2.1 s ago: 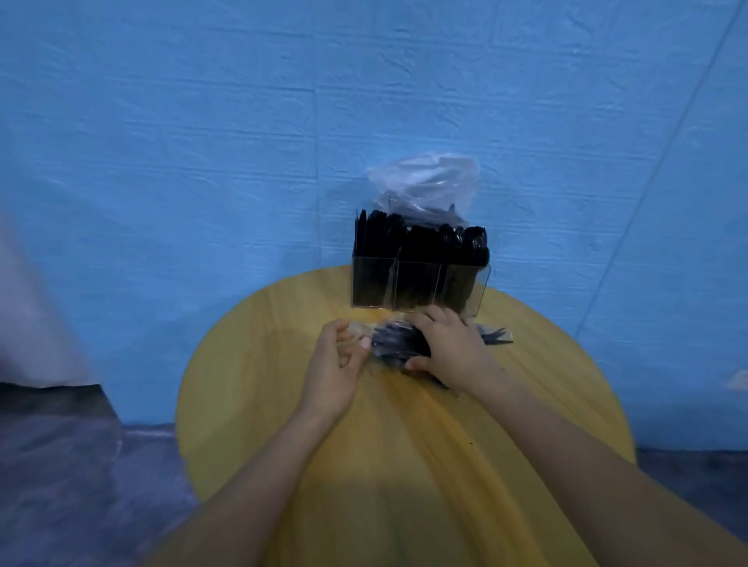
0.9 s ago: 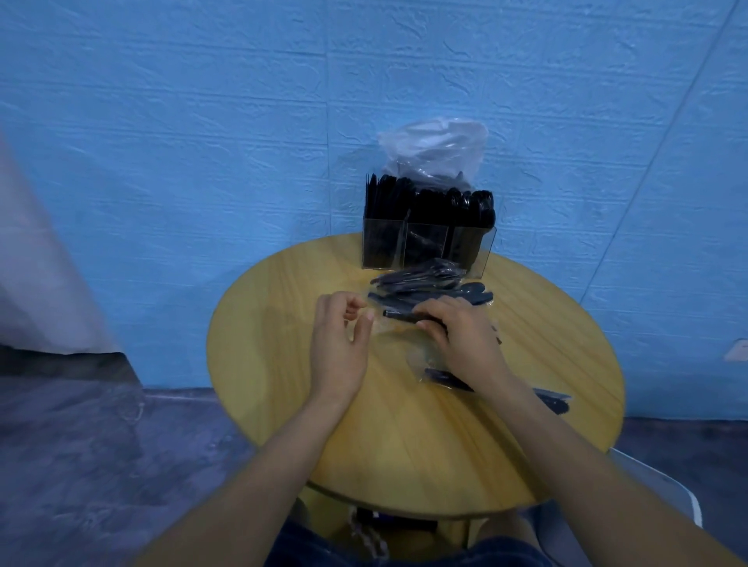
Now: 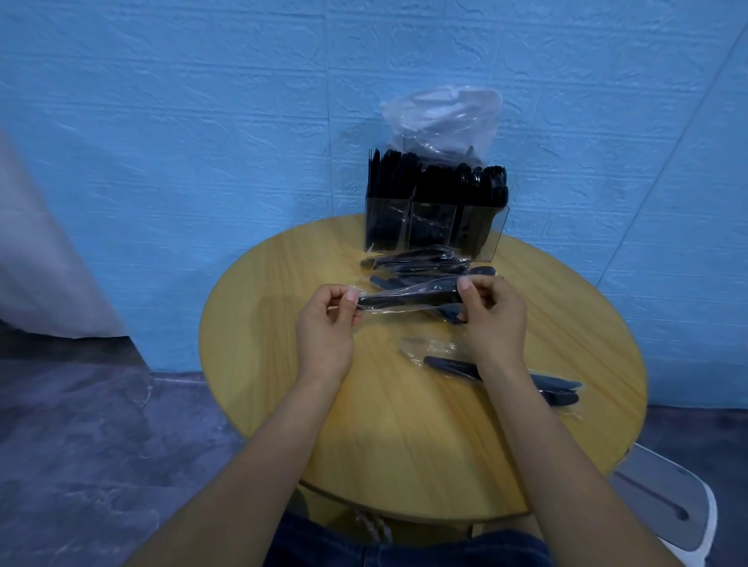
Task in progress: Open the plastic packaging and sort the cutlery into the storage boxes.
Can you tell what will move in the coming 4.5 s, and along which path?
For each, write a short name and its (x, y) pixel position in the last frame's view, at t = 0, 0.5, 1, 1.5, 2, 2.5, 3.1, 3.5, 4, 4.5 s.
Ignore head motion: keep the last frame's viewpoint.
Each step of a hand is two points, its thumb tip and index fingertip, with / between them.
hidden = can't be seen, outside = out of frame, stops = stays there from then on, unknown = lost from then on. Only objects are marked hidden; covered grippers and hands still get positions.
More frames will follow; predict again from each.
clear plastic wrapper: (409, 297) (415, 293) (419, 294) (410, 293) (436, 272) (390, 338) stops
black plastic spoon: (409, 299) (406, 296) (404, 298) (391, 297) (320, 236) (406, 222) (428, 206) (416, 198) (381, 197) (352, 191)
black plastic knife: hidden hidden hidden hidden hidden hidden (441, 202) (422, 193) (413, 171) (409, 162)
black plastic fork: hidden hidden hidden hidden hidden hidden hidden hidden (384, 200) (357, 193)
left hand: (351, 287)/(358, 292) (361, 293)/(367, 288) (368, 296)/(371, 291) (354, 293)/(359, 289) (271, 241)/(279, 244) (359, 229)/(366, 225) (422, 231)/(418, 229) (405, 222)/(405, 238) (368, 208)/(375, 232) (340, 209)/(349, 225)
right hand: (464, 277)/(461, 279) (472, 277)/(467, 282) (473, 279)/(469, 285) (457, 282)/(457, 274) (503, 274)/(499, 273) (443, 215)/(439, 230) (438, 184)/(442, 194) (442, 168)/(432, 173) (437, 146)/(438, 141) (428, 136)/(428, 135)

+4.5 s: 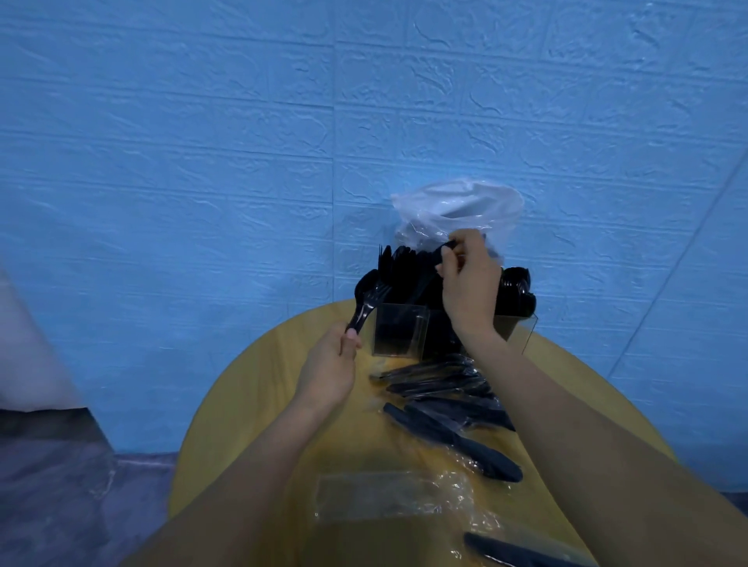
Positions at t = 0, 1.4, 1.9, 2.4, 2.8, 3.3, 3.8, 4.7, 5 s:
black plastic spoon: (363, 304) (433, 303) (513, 308) (567, 269) (547, 276) (571, 272) (533, 302) hidden hidden
black plastic fork: (369, 306) (466, 285) hidden hidden hidden hidden hidden hidden hidden
left hand: (349, 325)/(359, 343) (421, 329)/(435, 347) (488, 335)/(489, 337) (469, 353)/(490, 319) (466, 351)/(489, 320) (466, 357)/(486, 321) (461, 359)/(485, 319) (443, 398)/(435, 360) (413, 377)/(422, 384)
right hand: (450, 246)/(449, 244) (468, 288)/(466, 276) (544, 290)/(540, 283) (602, 257)/(599, 238) (568, 266)/(561, 246) (601, 258)/(597, 240) (540, 302)/(537, 289) (514, 400)/(527, 406) (536, 398)/(542, 405)

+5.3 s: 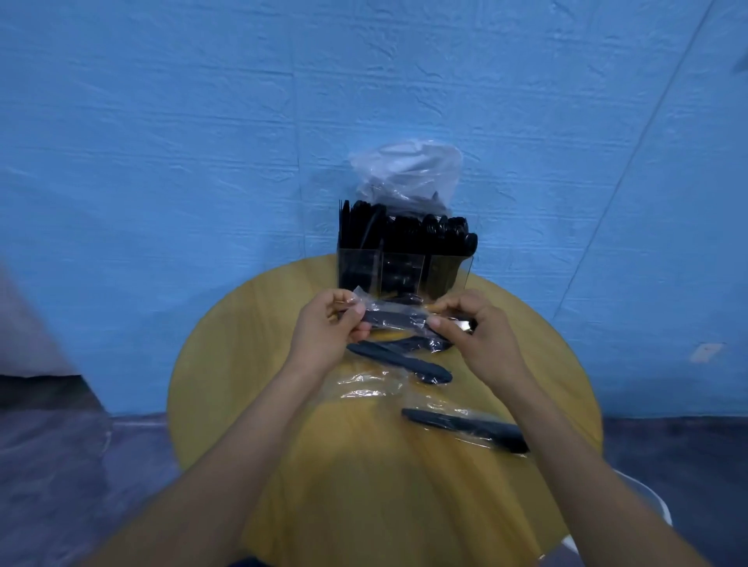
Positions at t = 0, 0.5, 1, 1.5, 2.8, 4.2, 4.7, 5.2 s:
clear plastic wrapper: (397, 316) (395, 325) (393, 336) (401, 327) (398, 320) (400, 314) (402, 324) (404, 295)
black plastic spoon: (400, 319) (395, 328) (394, 340) (403, 328) (400, 322) (401, 319) (403, 326) (396, 302)
left hand: (359, 303)/(359, 301) (368, 309)/(370, 312) (360, 309)/(361, 325) (381, 334)/(374, 309) (360, 300)/(369, 303) (369, 309)/(357, 283) (368, 313)/(366, 312) (347, 323)/(350, 331)
right hand: (424, 322)/(430, 313) (425, 331)/(420, 315) (424, 345)/(421, 327) (432, 328)/(426, 326) (429, 318)/(429, 335) (435, 312)/(439, 331) (431, 315)/(434, 328) (451, 262)/(448, 270)

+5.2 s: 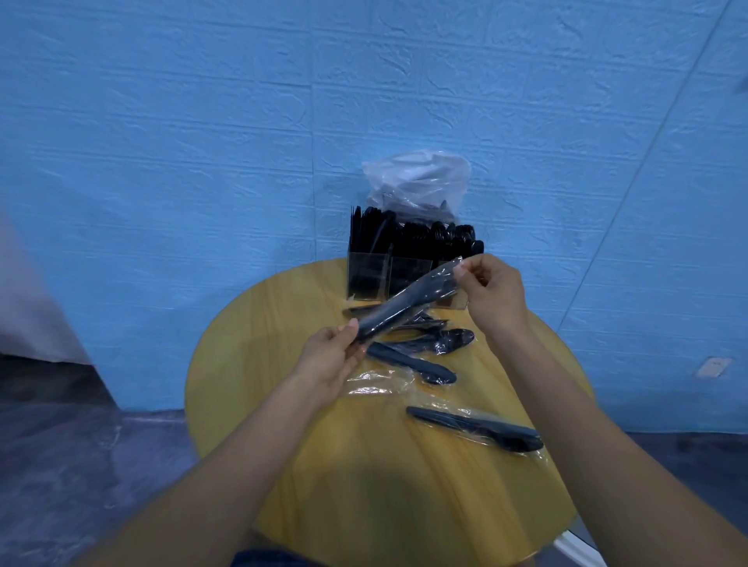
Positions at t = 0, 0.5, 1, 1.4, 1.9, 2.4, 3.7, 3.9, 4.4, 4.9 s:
clear plastic wrapper: (411, 298) (423, 296) (400, 362) (384, 402) stops
black plastic spoon: (404, 304) (403, 307) (358, 268) (424, 296) (389, 254) (337, 239) (393, 235) (392, 237) (392, 240) (446, 247)
black plastic knife: hidden hidden hidden (432, 289) (404, 249) (396, 207) hidden hidden hidden hidden
black plastic fork: hidden hidden hidden hidden (390, 256) (339, 235) (441, 215) (424, 223) (420, 234) hidden
left hand: (357, 322)/(359, 330) (352, 334)/(354, 328) (329, 288)/(328, 281) (389, 313)/(398, 309) (373, 272)/(381, 285) (328, 261)/(345, 270) (377, 257)/(395, 265) (378, 257)/(394, 267) (378, 259)/(393, 269) (434, 269)/(434, 263)
right hand: (458, 267)/(455, 274) (486, 277)/(479, 278) (452, 324)/(450, 334) (432, 274)/(429, 278) (401, 250)/(401, 258) (404, 197)/(420, 179) (450, 209)/(448, 182) (433, 223)/(431, 201) (423, 244)/(420, 235) (465, 226)/(462, 224)

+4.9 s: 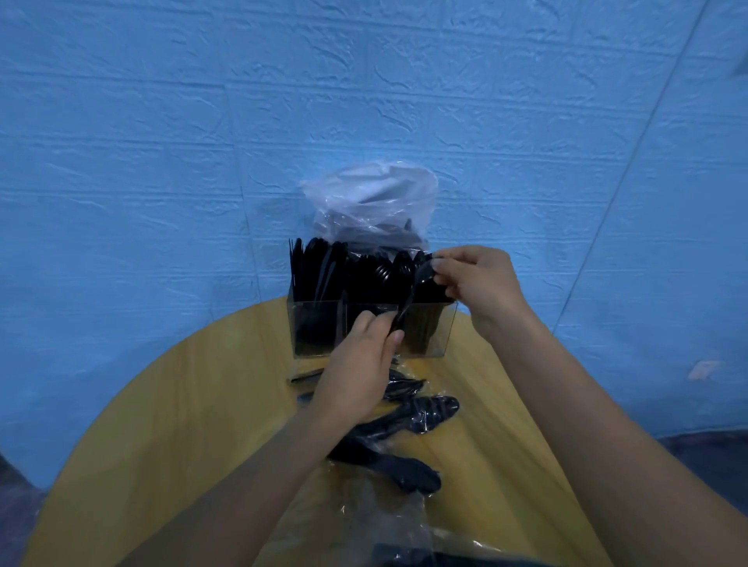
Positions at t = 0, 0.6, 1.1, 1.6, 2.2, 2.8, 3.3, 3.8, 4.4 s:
black plastic spoon: (413, 292) (458, 258) (441, 277) hidden hidden hidden hidden hidden hidden
clear plastic wrapper: (385, 466) (385, 466) (385, 466) (382, 463) (379, 434) (365, 436) (366, 440) (364, 441) (371, 422)
black plastic spoon: hidden hidden hidden (382, 463) (378, 432) (369, 432) (366, 435) (365, 435) (372, 415)
left hand: (399, 326)/(399, 313) (407, 331)/(420, 294) (404, 337)/(420, 297) (372, 433)/(379, 408) (328, 447)/(347, 421) (292, 451)/(289, 433) (266, 432)/(272, 419) (284, 428)/(285, 436) (300, 427)/(292, 432)
right hand: (435, 262)/(431, 260) (476, 251)/(472, 235) (450, 290)/(440, 270) (388, 466)/(404, 456) (429, 420)/(439, 423) (430, 398)/(440, 409) (434, 397)/(435, 418) (427, 404)/(429, 416) (442, 383)/(442, 386)

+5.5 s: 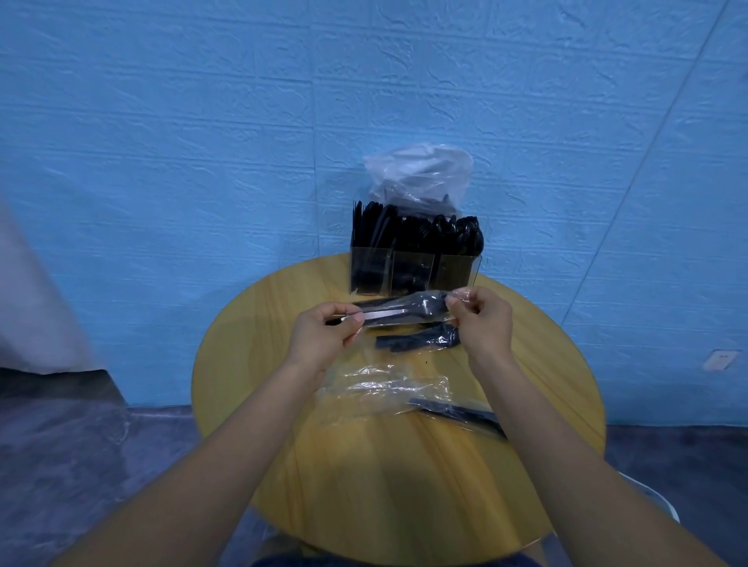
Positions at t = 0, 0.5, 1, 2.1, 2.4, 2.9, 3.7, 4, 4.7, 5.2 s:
clear plastic wrapper: (407, 309) (424, 310) (408, 371) stops
black plastic spoon: (395, 311) (334, 299) (383, 290) (430, 307) (403, 292) (344, 258) (385, 241) (389, 236) (419, 240) (496, 212)
black plastic knife: hidden hidden hidden (421, 289) (408, 265) (389, 217) hidden hidden hidden hidden
black plastic fork: hidden hidden hidden (432, 310) (406, 295) (346, 260) (420, 234) (459, 212) hidden hidden
left hand: (361, 314)/(360, 312) (303, 296)/(302, 290) (346, 292)/(347, 285) (408, 316)/(422, 320) (381, 304)/(390, 312) (326, 280)/(336, 286) (371, 266)/(380, 265) (375, 259)/(384, 263) (402, 261)/(413, 266) (439, 269)/(447, 246)
right hand: (449, 297)/(449, 296) (488, 328)/(478, 319) (441, 281)/(439, 295) (439, 256)/(439, 257) (434, 223)/(440, 234) (402, 195)/(400, 201) (432, 219)/(435, 219) (478, 193)/(482, 193) (427, 220)/(426, 214) (503, 206)/(511, 196)

